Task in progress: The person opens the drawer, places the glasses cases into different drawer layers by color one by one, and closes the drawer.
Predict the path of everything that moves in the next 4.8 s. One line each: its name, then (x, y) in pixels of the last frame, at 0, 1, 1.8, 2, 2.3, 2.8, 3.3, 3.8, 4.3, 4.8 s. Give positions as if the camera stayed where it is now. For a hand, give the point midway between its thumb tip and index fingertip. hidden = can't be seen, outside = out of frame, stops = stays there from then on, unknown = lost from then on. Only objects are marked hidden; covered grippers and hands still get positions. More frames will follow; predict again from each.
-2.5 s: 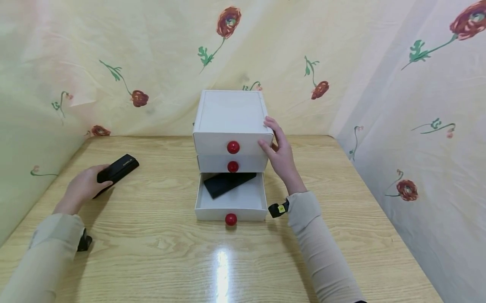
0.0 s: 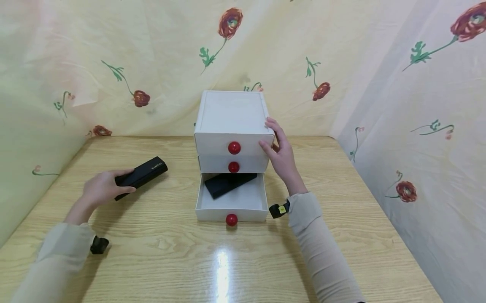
black glasses case with gold lettering: (138, 177) (160, 180) (182, 187) (190, 187) (204, 187) (220, 187) (230, 187) (238, 192) stops
black glasses case: (229, 183) (229, 183) (229, 183) (229, 183) (229, 183) (229, 183) (229, 183) (229, 183) (229, 183) (238, 177)
left hand: (143, 180) (160, 184) (181, 192) (190, 192) (202, 190) (218, 191) (228, 191) (236, 195) stops

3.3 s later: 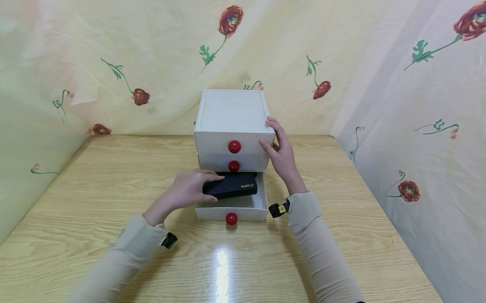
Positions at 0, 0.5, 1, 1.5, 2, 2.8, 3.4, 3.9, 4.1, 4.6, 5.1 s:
black glasses case with gold lettering: (229, 186) (238, 191) (237, 192) (236, 191) (235, 191) (236, 193) (235, 195) stops
left hand: (228, 191) (236, 195) (236, 196) (237, 193) (236, 194) (237, 197) (236, 196) (236, 193) (235, 193) (235, 201) (237, 211)

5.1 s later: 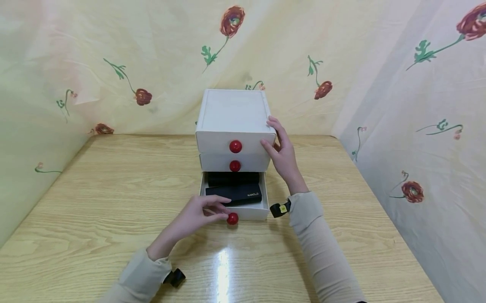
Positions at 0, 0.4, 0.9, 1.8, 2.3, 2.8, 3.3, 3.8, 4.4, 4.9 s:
black glasses case with gold lettering: (234, 195) (234, 195) (234, 195) (234, 195) (233, 194) (234, 187) (233, 182) hidden hidden hidden
white drawer with red knob: (233, 205) (233, 205) (233, 205) (233, 205) (233, 202) (234, 197) (233, 192) (233, 188) (233, 183) (234, 179)
left hand: (238, 211) (238, 218) (237, 226) (240, 228) (240, 223) (242, 215) (241, 207) (241, 201) (241, 192) (241, 188)

